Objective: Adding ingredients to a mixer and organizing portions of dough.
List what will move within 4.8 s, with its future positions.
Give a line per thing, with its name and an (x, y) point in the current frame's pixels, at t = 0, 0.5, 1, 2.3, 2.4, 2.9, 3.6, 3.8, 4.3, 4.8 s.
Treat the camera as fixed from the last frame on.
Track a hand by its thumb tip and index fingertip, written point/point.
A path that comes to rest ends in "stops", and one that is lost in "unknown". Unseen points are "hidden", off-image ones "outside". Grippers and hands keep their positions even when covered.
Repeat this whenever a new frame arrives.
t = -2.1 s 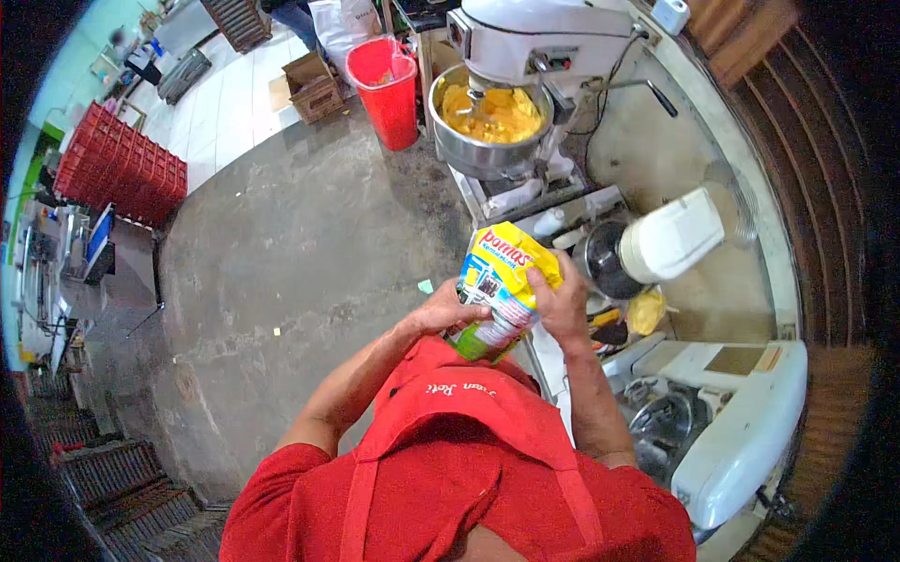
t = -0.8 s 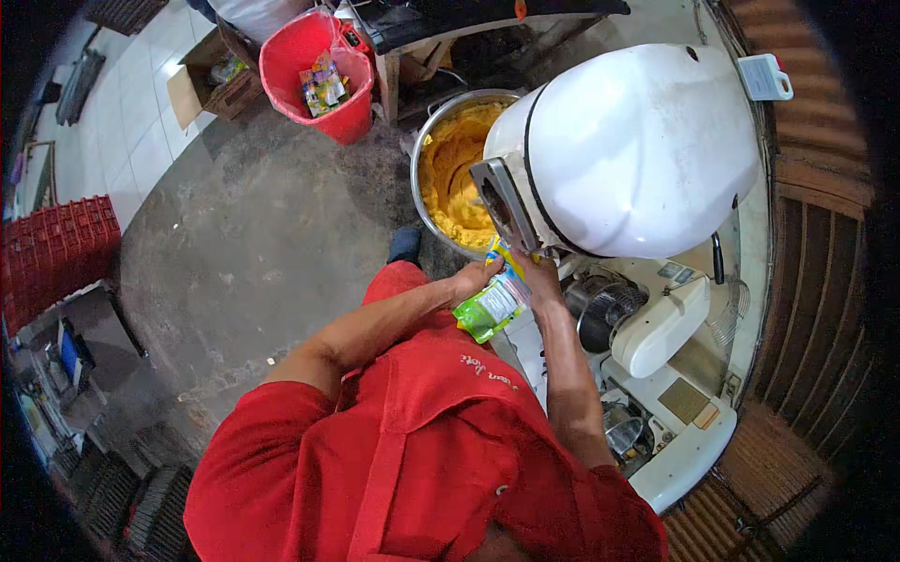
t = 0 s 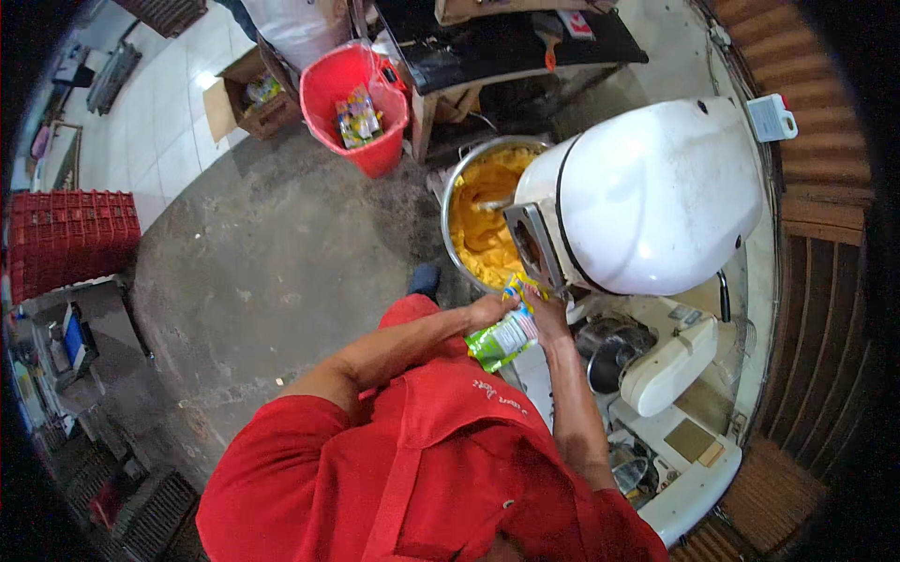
yellow and green ingredient pouch: (512, 329) (514, 318) (513, 311) (514, 313) (514, 313) (515, 311) (513, 315) (510, 313) (515, 322) (513, 322)

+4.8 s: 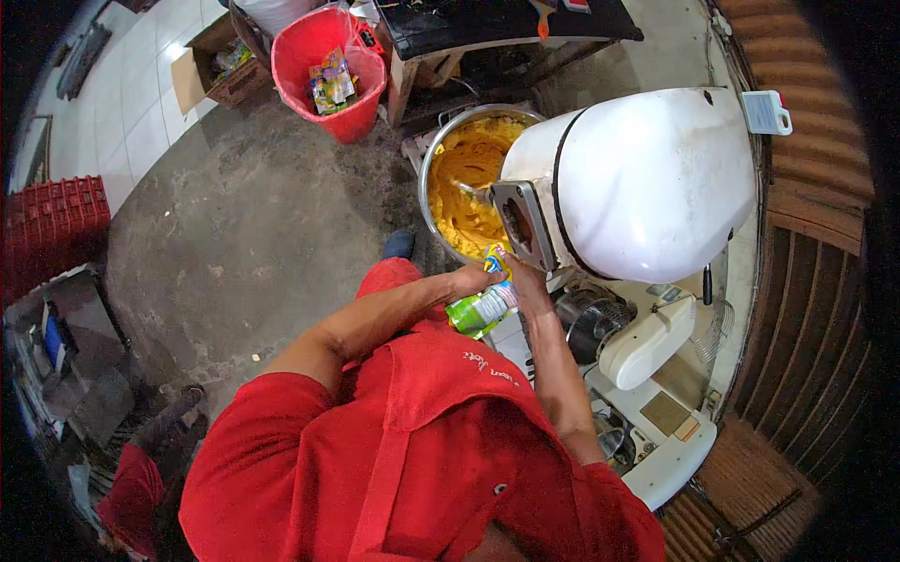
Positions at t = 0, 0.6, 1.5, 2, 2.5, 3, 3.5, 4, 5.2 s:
yellow and green ingredient pouch: (492, 295) (485, 306) (485, 308) (492, 304) (485, 303) (482, 302) (477, 301) (515, 361) (556, 517)
left hand: (510, 274)/(510, 286) (510, 287)/(512, 293) (504, 297)/(502, 299) (488, 324)/(494, 311) (496, 288)/(492, 302) (501, 284)/(497, 293) (499, 295)/(498, 293) (498, 368)/(505, 356) (560, 511)/(550, 509)
right hand: (507, 255)/(501, 251) (500, 268)/(499, 262) (510, 280)/(511, 283) (515, 281)/(507, 292) (504, 259)/(499, 258) (487, 262)/(480, 261) (511, 267)/(510, 268) (536, 372)/(538, 371) (552, 520)/(550, 518)

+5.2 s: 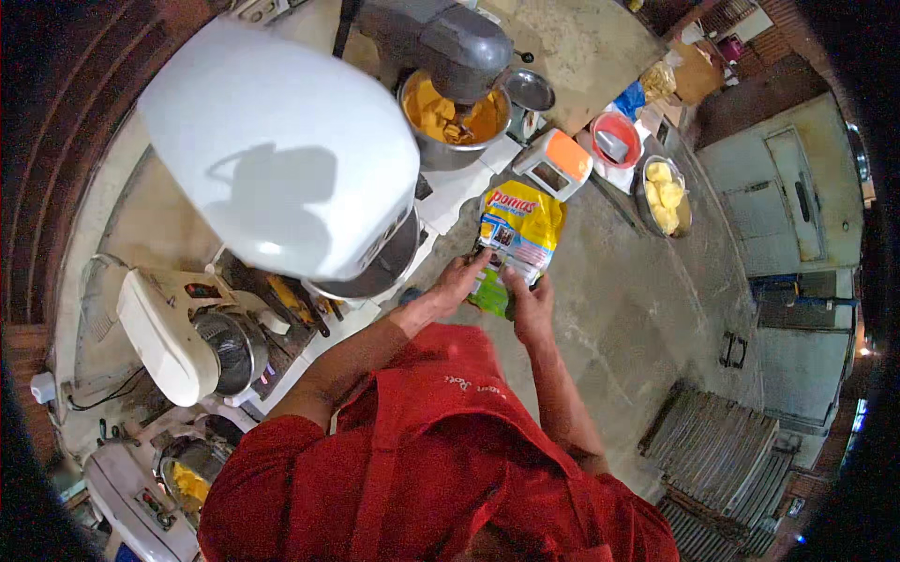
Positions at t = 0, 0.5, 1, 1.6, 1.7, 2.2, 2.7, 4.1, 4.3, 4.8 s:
yellow and green ingredient pouch: (513, 246) (506, 137) (494, 148) (500, 140) (495, 143) (499, 145) (485, 159) (492, 160) (482, 167) (489, 164)
left hand: (487, 255)/(496, 266) (493, 141)/(500, 159) (476, 173)/(466, 174) (497, 161)/(495, 153) (493, 161)/(492, 154) (481, 163)/(482, 155) (467, 183)/(463, 185) (484, 193)/(493, 177) (474, 215)/(480, 200) (471, 189)/(474, 183)
right hand: (511, 274)/(516, 264) (515, 144)/(513, 145) (503, 142)/(511, 139) (511, 158)/(506, 152) (511, 163)/(506, 159) (518, 161)/(512, 161) (507, 173)/(508, 172) (503, 150)/(501, 156) (496, 168)/(494, 175) (506, 158)/(502, 165)

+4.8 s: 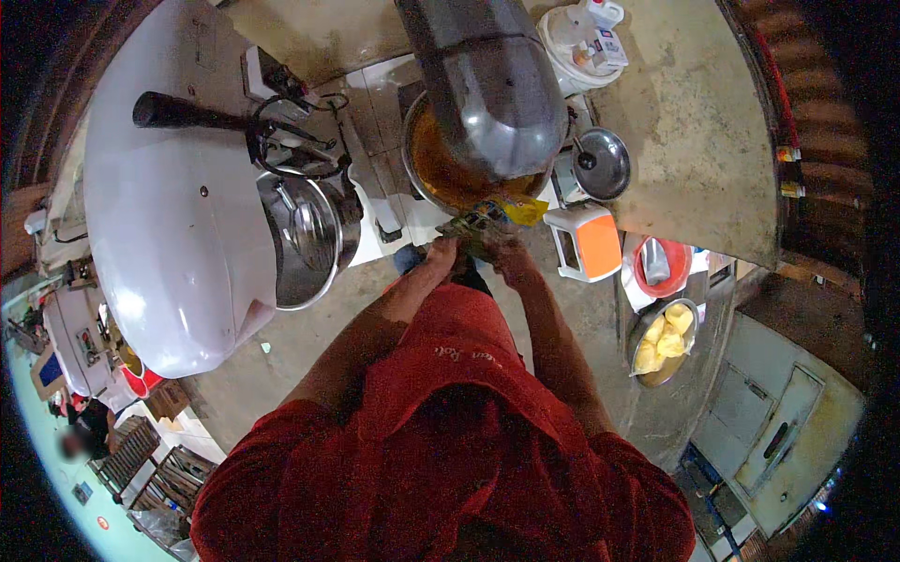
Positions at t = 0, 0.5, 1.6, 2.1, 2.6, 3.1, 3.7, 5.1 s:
yellow and green ingredient pouch: (487, 225) (492, 227) (513, 231) (505, 220) (503, 229) (487, 224) (495, 225) (478, 226)
left hand: (457, 231)/(466, 227) (457, 234)/(464, 235) (489, 227)/(498, 229) (477, 204)/(478, 200) (480, 257)/(481, 262) (477, 244)/(480, 247) (471, 254)/(480, 238) (476, 251)/(478, 237)
right hand: (497, 240)/(491, 241) (489, 246)/(487, 244) (500, 275)/(501, 268) (494, 263)/(494, 254) (494, 264)/(498, 259) (518, 275)/(510, 258) (520, 227)/(515, 223) (481, 249)/(489, 248)

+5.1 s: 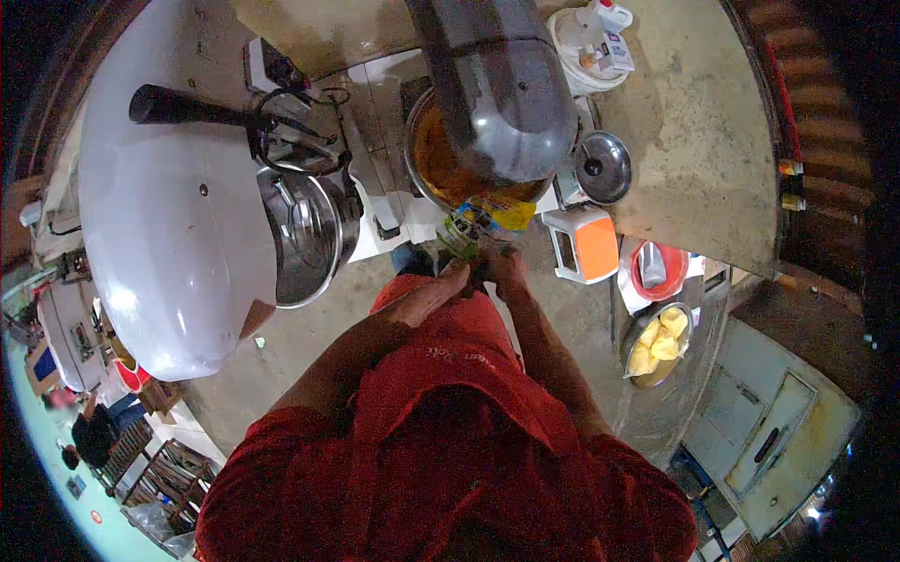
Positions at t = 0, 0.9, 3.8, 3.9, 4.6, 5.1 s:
yellow and green ingredient pouch: (484, 226) (508, 225) (494, 228) (476, 223) (498, 218) (485, 220)
left hand: (481, 252)/(483, 237) (488, 239)/(496, 242) (461, 246)/(461, 240) (448, 236)/(450, 227) (486, 251)/(489, 245) (451, 250)/(462, 248)
right hand: (486, 249)/(493, 248) (491, 241)/(501, 239) (492, 223)/(485, 235) (481, 225)/(486, 235) (488, 231)/(479, 236) (486, 216)/(479, 216)

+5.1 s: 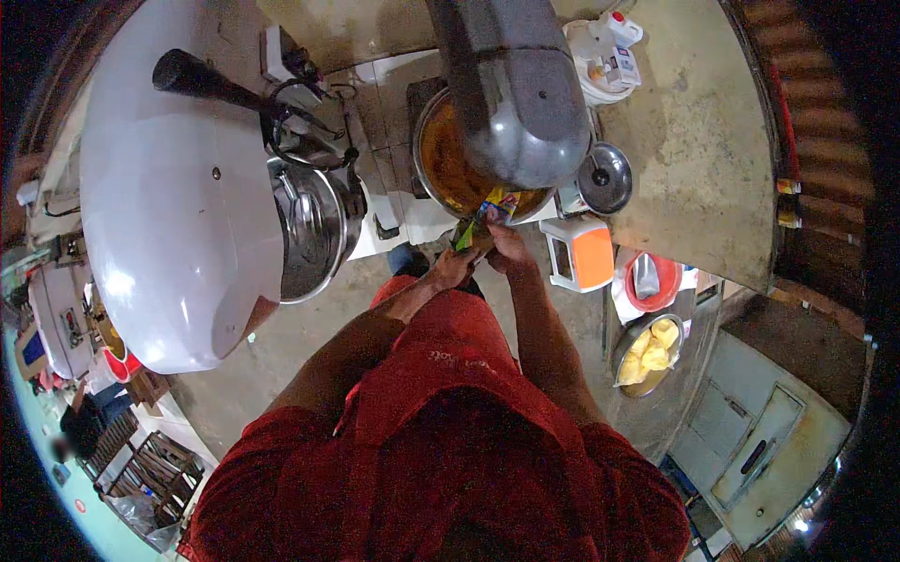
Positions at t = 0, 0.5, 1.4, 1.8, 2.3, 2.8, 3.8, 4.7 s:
yellow and green ingredient pouch: (485, 222) (495, 227) (495, 229) (522, 230) (495, 226) (502, 227) (527, 232) (523, 233)
left hand: (450, 252)/(461, 250) (467, 249)/(483, 249) (467, 242)/(471, 231) (485, 253)/(490, 259) (487, 259)/(486, 265) (500, 215)/(500, 217) (522, 228)/(515, 225) (505, 254)/(498, 259)
right hand: (485, 218)/(478, 218) (517, 208)/(513, 195) (519, 204)/(515, 204) (509, 240)/(499, 246) (495, 250)/(493, 254) (498, 254)/(499, 264) (529, 250)/(516, 261) (512, 224)/(508, 217)

